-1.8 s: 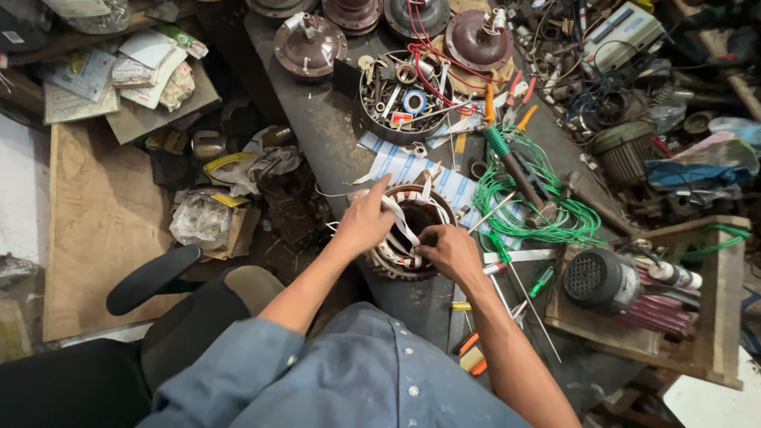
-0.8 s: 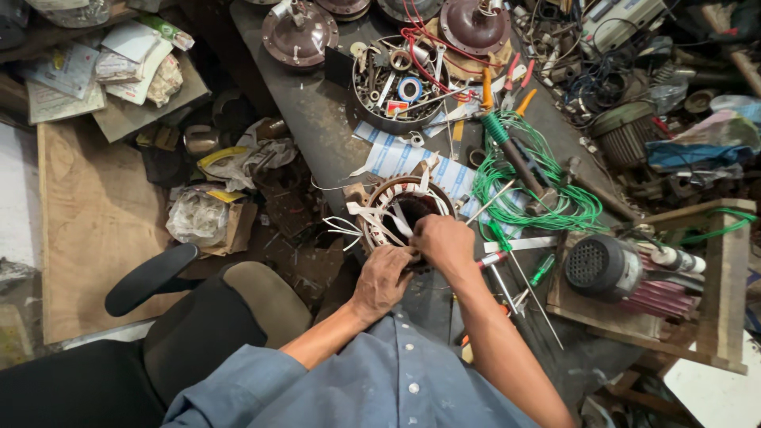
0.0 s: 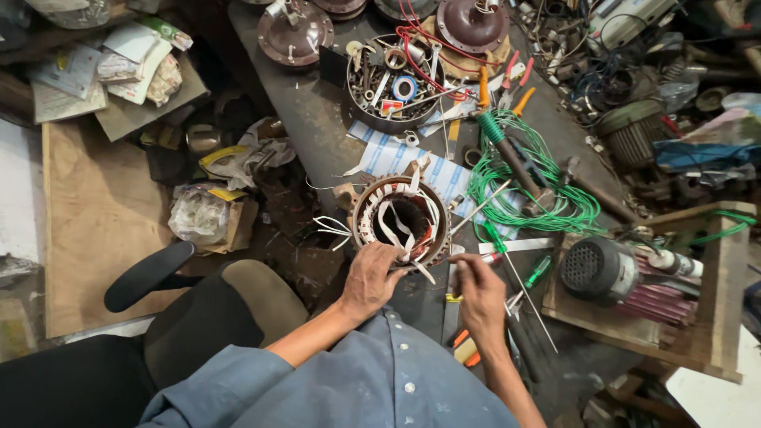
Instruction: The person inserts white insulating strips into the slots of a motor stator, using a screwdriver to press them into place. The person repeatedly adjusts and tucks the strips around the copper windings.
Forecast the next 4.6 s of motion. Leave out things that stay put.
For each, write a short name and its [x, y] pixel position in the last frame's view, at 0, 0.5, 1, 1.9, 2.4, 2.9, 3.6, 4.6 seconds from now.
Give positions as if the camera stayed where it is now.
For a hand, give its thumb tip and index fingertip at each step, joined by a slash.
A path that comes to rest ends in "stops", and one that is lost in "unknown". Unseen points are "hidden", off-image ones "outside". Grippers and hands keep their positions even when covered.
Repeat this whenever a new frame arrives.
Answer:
long white insulating strip: [410, 247] [507, 327] [449, 311] [437, 280] [437, 284] [436, 285] [407, 248] [413, 251]
left hand: [404, 273]/[403, 254] [404, 272]/[402, 254] [404, 278]/[403, 251] [403, 272]/[403, 247] [399, 273]/[400, 248] [400, 280]/[399, 248] [404, 269]/[388, 212] [405, 258]/[384, 194]
right hand: [459, 264]/[451, 262] [505, 350]/[501, 353] [491, 334]/[497, 313] [428, 271]/[422, 285] [437, 281]/[437, 297] [441, 281]/[437, 297] [408, 245]/[409, 246] [417, 260]/[413, 259]

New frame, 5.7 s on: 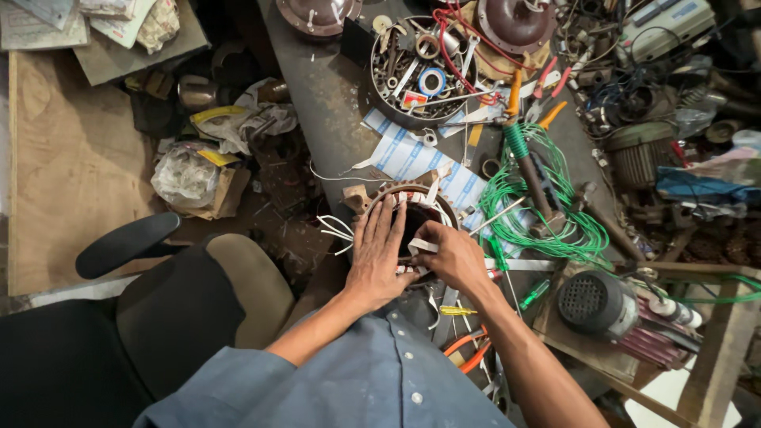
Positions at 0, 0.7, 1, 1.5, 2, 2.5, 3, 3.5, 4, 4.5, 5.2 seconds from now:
long white insulating strip: [423, 246] [432, 276] [428, 270] [427, 301] stops
red-headed mallet with steel shaft: [500, 315] [500, 315] [500, 315] [503, 329] [434, 327] [435, 327] [436, 319] [438, 325] [446, 320] stops
left hand: [418, 273]/[399, 202] [424, 261]/[438, 216] [426, 254]/[431, 206] [422, 250]/[451, 211] [420, 244]/[452, 207] [421, 243]/[449, 204] [422, 245]/[449, 202] [422, 239]/[449, 198] [428, 240]/[466, 207] [427, 239]/[472, 210] [428, 237]/[473, 208]
right hand: [414, 261]/[421, 241] [465, 263]/[468, 249] [525, 334]/[531, 327] [496, 347]/[505, 341] [438, 345]/[451, 343] [438, 350]/[453, 346] [439, 342]/[455, 338] [441, 344]/[453, 339] [447, 341]/[457, 331] stops

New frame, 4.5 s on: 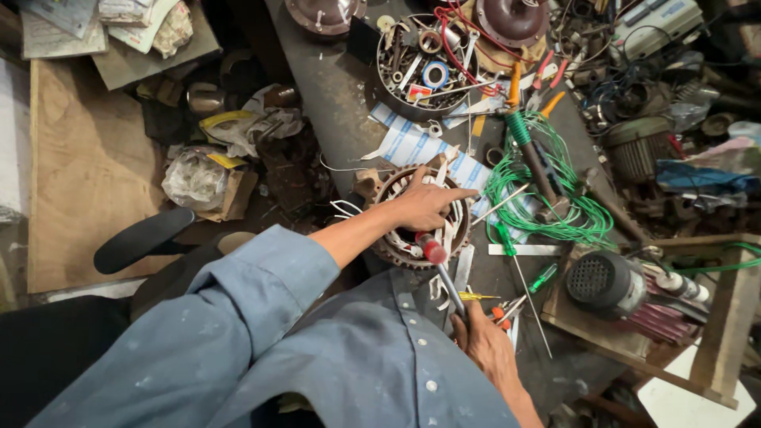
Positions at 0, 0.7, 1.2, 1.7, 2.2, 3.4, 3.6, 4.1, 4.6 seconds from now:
red-headed mallet with steel shaft: [452, 292] [452, 293] [443, 285] [441, 276] [434, 274] [432, 264] [436, 266] [441, 275] [438, 262]
left hand: [433, 221]/[475, 191] [434, 219]/[476, 189] [451, 227]/[486, 207] [447, 220]/[495, 201] [449, 220]/[495, 193] stops

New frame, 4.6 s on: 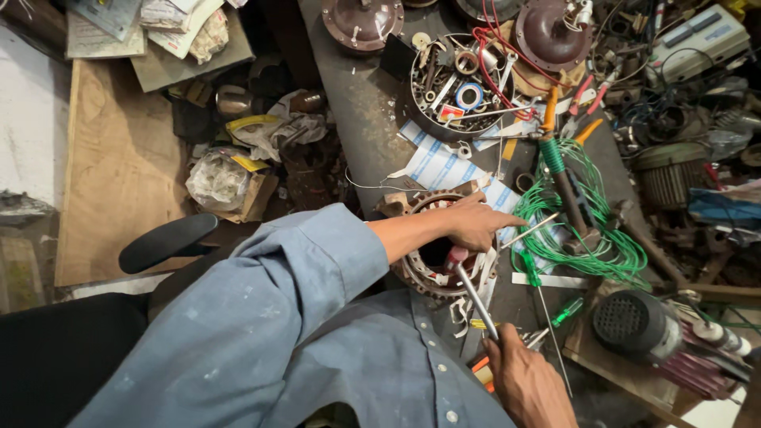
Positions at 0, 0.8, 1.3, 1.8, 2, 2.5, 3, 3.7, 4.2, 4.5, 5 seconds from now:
motor stator with copper windings: [444, 244] [443, 244] [446, 243] [444, 243] [442, 243] [452, 244] [443, 243] [444, 243] [437, 246] [437, 248] [450, 219]
long white insulating strip: [459, 309] [459, 309] [459, 309] [459, 309] [459, 309] [464, 293] [452, 281] [453, 280] [446, 279] [440, 284] [420, 264]
red-headed mallet with steel shaft: [480, 308] [475, 340] [470, 334] [493, 340] [526, 333] [515, 335] stops
left hand: [480, 246]/[525, 223] [483, 248]/[526, 217] [483, 247]/[526, 215] [481, 245]/[527, 216] [490, 253]/[530, 214] [463, 282]/[501, 227] [461, 256]/[492, 207] [430, 252]/[416, 189] [415, 236]/[380, 170] [410, 236]/[396, 169] [446, 196]/[487, 138]
right hand: [487, 345]/[503, 346] [476, 361]/[486, 351] [472, 356]/[484, 346] [483, 356]/[491, 350] [513, 356]/[522, 350] [480, 314]/[499, 283] [484, 275]/[486, 254] [456, 261]/[464, 252] [452, 260]/[458, 254] [451, 265]/[456, 257] [450, 249]/[457, 248]

